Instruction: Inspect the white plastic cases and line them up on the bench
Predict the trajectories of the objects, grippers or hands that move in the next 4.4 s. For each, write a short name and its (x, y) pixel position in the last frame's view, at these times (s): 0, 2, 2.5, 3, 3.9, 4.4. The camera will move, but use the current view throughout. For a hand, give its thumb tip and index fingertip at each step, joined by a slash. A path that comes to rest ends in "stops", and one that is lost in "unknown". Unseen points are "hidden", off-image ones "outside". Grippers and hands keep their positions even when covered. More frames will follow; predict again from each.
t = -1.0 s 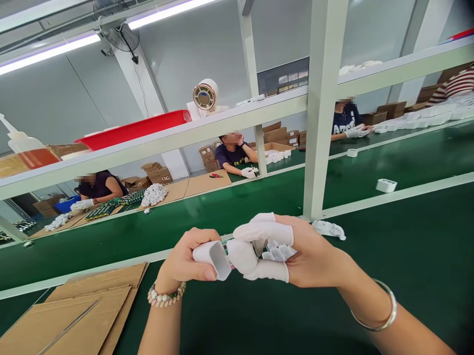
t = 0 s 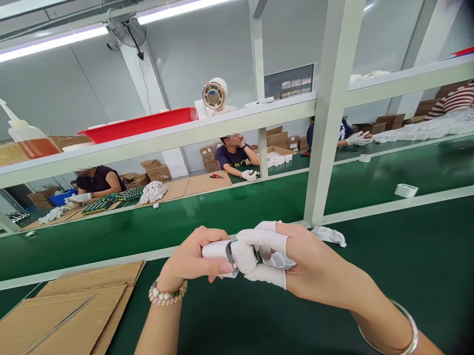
white plastic case: (221, 257) (234, 226) (226, 225) (229, 226) (311, 206) (311, 206)
left hand: (233, 271)/(227, 263) (227, 227)/(216, 225) (216, 228)/(210, 222) (221, 231)/(212, 221) (235, 250)/(231, 255) (235, 251)/(231, 256)
right hand: (256, 265)/(240, 252) (350, 225)/(347, 227) (340, 226)/(347, 231) (326, 228)/(332, 229) (348, 244)/(347, 245) (350, 245)/(348, 247)

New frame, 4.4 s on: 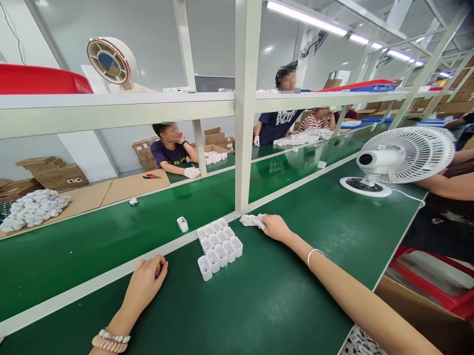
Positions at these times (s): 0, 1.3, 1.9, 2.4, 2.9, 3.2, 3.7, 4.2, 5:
right hand: (265, 225)/(264, 226) (264, 224)/(265, 223) (266, 225)/(267, 228) (269, 222)/(270, 226) (261, 225)/(265, 224) (267, 223)/(267, 226) (270, 222)/(268, 225) (273, 222)/(270, 224) (269, 218)/(270, 218)

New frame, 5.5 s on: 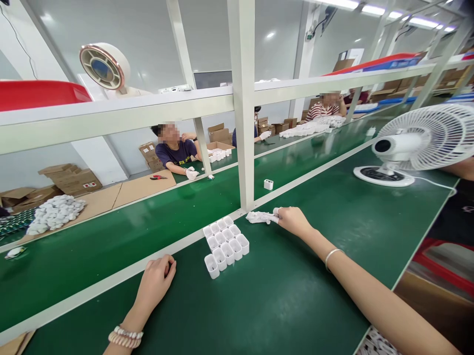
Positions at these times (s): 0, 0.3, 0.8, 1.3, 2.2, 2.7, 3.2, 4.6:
right hand: (277, 216)/(279, 220) (274, 215)/(278, 219) (273, 214)/(278, 219) (276, 215)/(276, 217) (273, 213)/(279, 222) (272, 210)/(281, 221) (271, 209)/(273, 214) (268, 211)/(270, 215)

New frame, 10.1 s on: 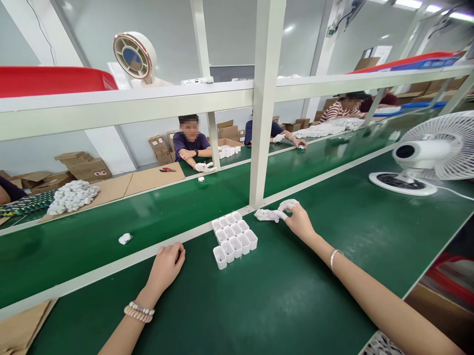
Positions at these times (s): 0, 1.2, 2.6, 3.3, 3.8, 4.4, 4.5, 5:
white plastic case: (220, 257) (220, 257) (214, 262) (206, 265) (202, 262) (209, 268) stops
circuit board with white cap: (125, 238) (125, 238) (125, 238) (178, 219) (186, 258) (219, 264) stops
left hand: (183, 250)/(182, 256) (183, 251)/(182, 255) (214, 274)/(209, 272) (208, 280)/(206, 256) (204, 272)/(204, 252) (209, 278)/(210, 256) stops
right hand: (278, 210)/(279, 212) (274, 218)/(272, 209) (271, 214)/(271, 211) (188, 216)/(192, 213) (213, 254)/(211, 235) (230, 271)/(220, 256) (230, 272)/(220, 255) (226, 275)/(218, 258)

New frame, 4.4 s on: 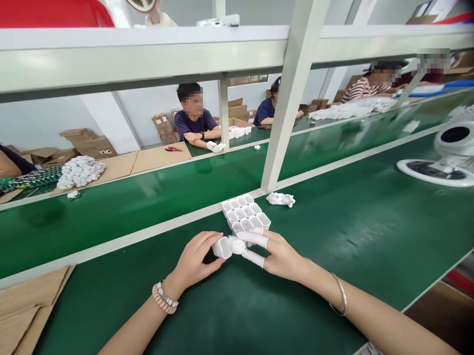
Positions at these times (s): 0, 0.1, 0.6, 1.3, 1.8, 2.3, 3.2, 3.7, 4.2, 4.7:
white plastic case: (222, 248) (223, 247) (223, 249) (223, 251) (221, 248) (218, 245) (220, 248) (225, 246) (222, 238) (203, 192)
circuit board with white cap: (238, 246) (240, 243) (238, 246) (234, 247) (231, 243) (222, 241) (223, 245) (228, 245) (222, 238) hidden
left hand: (222, 257)/(224, 236) (222, 256)/(224, 236) (223, 258)/(226, 237) (225, 261)/(227, 241) (224, 257)/(224, 238) (222, 253)/(221, 235) (223, 258)/(223, 237) (225, 256)/(225, 237) (218, 246)/(217, 230) (207, 192)/(199, 188)
right hand: (246, 253)/(236, 237) (247, 253)/(237, 237) (243, 256)/(234, 239) (242, 254)/(233, 242) (242, 250)/(236, 240) (235, 266)/(225, 244) (235, 268)/(224, 256) (237, 271)/(236, 263) (240, 254)/(231, 237) (238, 272)/(225, 248)

